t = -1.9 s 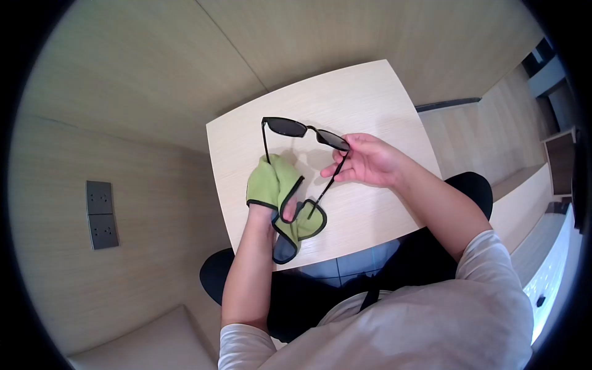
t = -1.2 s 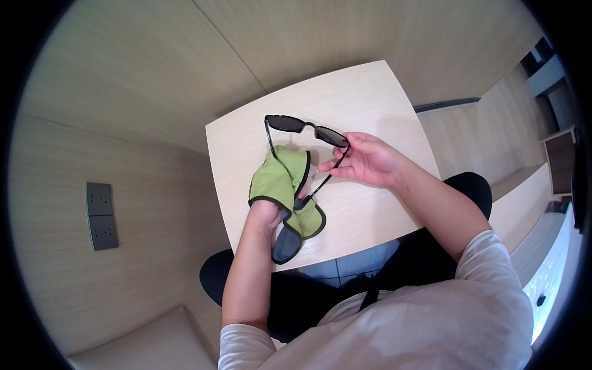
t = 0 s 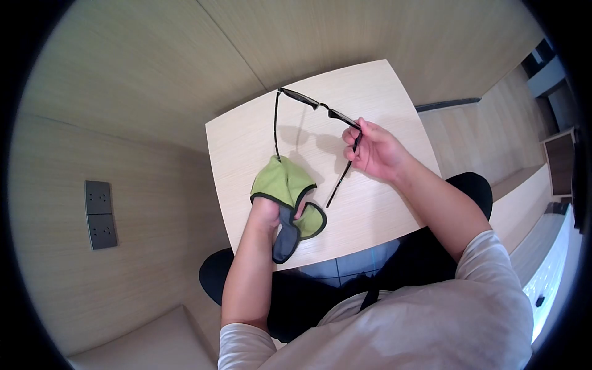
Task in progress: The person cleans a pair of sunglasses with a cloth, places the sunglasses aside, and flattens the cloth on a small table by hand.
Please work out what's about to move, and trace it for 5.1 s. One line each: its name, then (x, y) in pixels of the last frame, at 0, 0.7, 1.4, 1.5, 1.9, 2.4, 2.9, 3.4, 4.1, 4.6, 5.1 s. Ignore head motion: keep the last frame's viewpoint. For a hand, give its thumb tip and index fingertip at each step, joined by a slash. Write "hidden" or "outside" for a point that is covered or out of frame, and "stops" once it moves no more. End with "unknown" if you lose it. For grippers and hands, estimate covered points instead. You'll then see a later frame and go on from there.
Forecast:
black sunglasses: (321, 107) (319, 119) (312, 130) (312, 130) (309, 131) (308, 136) (309, 141) (307, 146) (309, 140) (312, 156) (339, 185)
left hand: (280, 166)/(296, 175) (275, 162)/(293, 171) (284, 162)/(299, 172) (276, 162)/(297, 176) (280, 165)/(292, 166) (269, 162)/(277, 158) (276, 162)/(283, 157) (269, 164)/(277, 165) (274, 170)/(287, 161) (262, 159)/(289, 165) (289, 182)/(297, 168)
right hand: (362, 118)/(358, 132) (359, 120)/(352, 134) (352, 127)/(350, 143) (353, 126)/(351, 144) (351, 125)/(351, 144) (352, 125)/(352, 146) (351, 125)/(353, 147) (349, 128)/(351, 150) (348, 126)/(346, 143) (344, 137)/(336, 149) (339, 181)/(340, 193)

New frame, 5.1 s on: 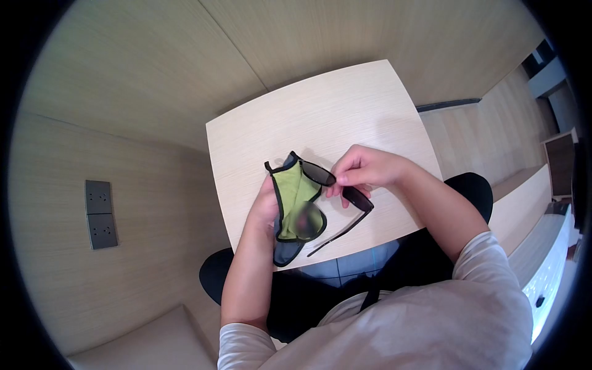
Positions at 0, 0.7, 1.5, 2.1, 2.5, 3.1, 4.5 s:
black sunglasses: (339, 187) (365, 138) (367, 106) (337, 141) (342, 163) (340, 172) (329, 186)
green and grey cleaning cloth: (295, 205) (290, 207) hidden hidden (318, 230) (315, 232) (294, 217)
left hand: (289, 184)/(297, 169) (270, 171)/(294, 171) (374, 132)/(376, 132) (353, 152)/(347, 140) (315, 196)/(312, 187) (316, 204)/(316, 188) unknown
right hand: (338, 183)/(340, 195) (367, 132)/(366, 138) (380, 107)/(362, 104) (336, 153)/(338, 157) (338, 173)/(336, 185) (339, 168)/(341, 183) (328, 186)/(334, 191)

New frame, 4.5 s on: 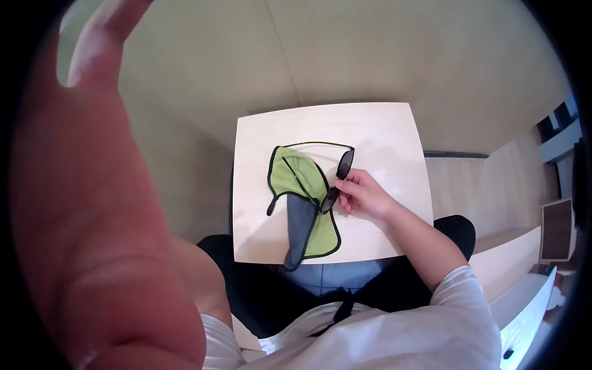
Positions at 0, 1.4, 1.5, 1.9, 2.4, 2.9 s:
black sunglasses: (336, 182) (354, 169) (356, 167) (349, 172) (347, 176) (341, 182)
green and grey cleaning cloth: (302, 200) (312, 209) (315, 210) (320, 216) stops
left hand: (112, 254)/(30, 159) (284, 183)/(299, 175) (302, 190)/(312, 181) (323, 195)/(323, 190) (318, 196)/(323, 192) (304, 182)/(311, 177)
right hand: (335, 182)/(339, 188) (354, 166)/(350, 174) (356, 163)/(352, 172) (345, 169)/(345, 176) (342, 174)/(344, 184) (339, 183)/(338, 189)

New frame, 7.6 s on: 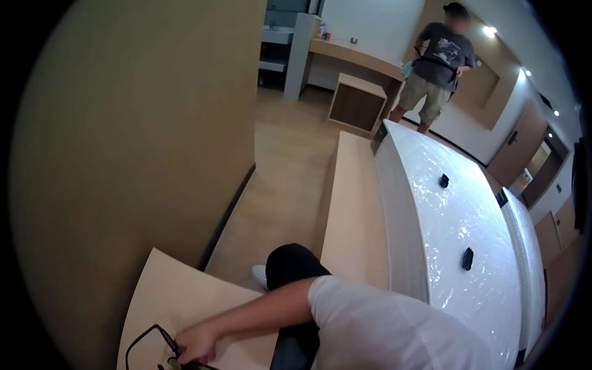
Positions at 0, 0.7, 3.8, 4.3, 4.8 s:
black sunglasses: hidden (184, 354) (194, 366) (189, 366) (186, 368)

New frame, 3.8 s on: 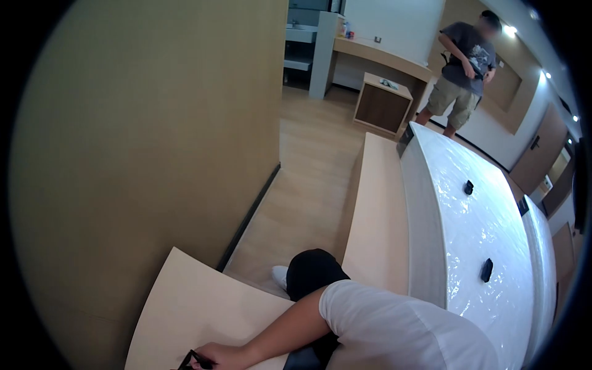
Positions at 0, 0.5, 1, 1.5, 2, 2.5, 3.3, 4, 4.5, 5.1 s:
black sunglasses: (205, 364) (200, 363) (197, 365) (194, 360) (219, 364) stops
left hand: (196, 368)/outside outside/(197, 367) outside outside outside outside outside outside outside outside
right hand: (193, 367)/(205, 366) (192, 364)/(200, 367) (194, 367)/outside (188, 362)/(206, 369) (213, 365)/outside outside (205, 367)/outside (209, 365)/outside (214, 368)/outside (210, 367)/outside

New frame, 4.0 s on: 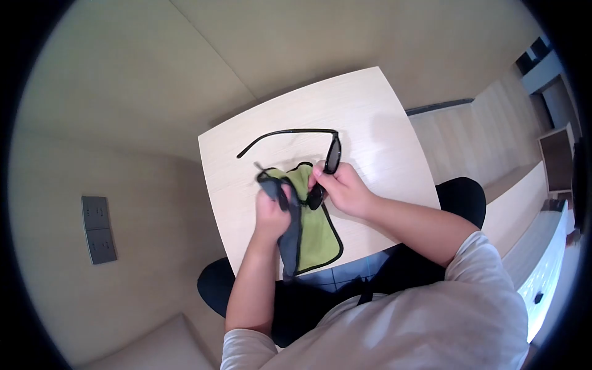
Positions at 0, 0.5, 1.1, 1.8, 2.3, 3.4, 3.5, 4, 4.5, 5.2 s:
black sunglasses: (323, 176) (320, 176) (321, 178) (316, 186) (323, 171) (313, 157) (316, 153) (323, 142) (319, 146) (317, 155)
green and grey cleaning cloth: (302, 220) (303, 217) (305, 219) (292, 221) (297, 216) (294, 203) (293, 202) (313, 201) (301, 202) (297, 200)
left hand: (286, 185)/(290, 183) (284, 179)/(293, 176) (290, 182)/(296, 182) (238, 186)/(252, 178) (264, 176)/(273, 176) (246, 152)/(252, 155) (250, 153)/(255, 155) (304, 159)/(301, 151) (282, 162)/(282, 156) (243, 155)/(239, 155)
right hand: (314, 170)/(311, 185) (310, 178)/(313, 192) (312, 173)/(314, 194) (308, 183)/(317, 201) (314, 166)/(314, 187) (314, 154)/(321, 175) (315, 150)/(321, 173) (319, 130)/(314, 147) (317, 138)/(319, 159) (316, 157)/(323, 175)

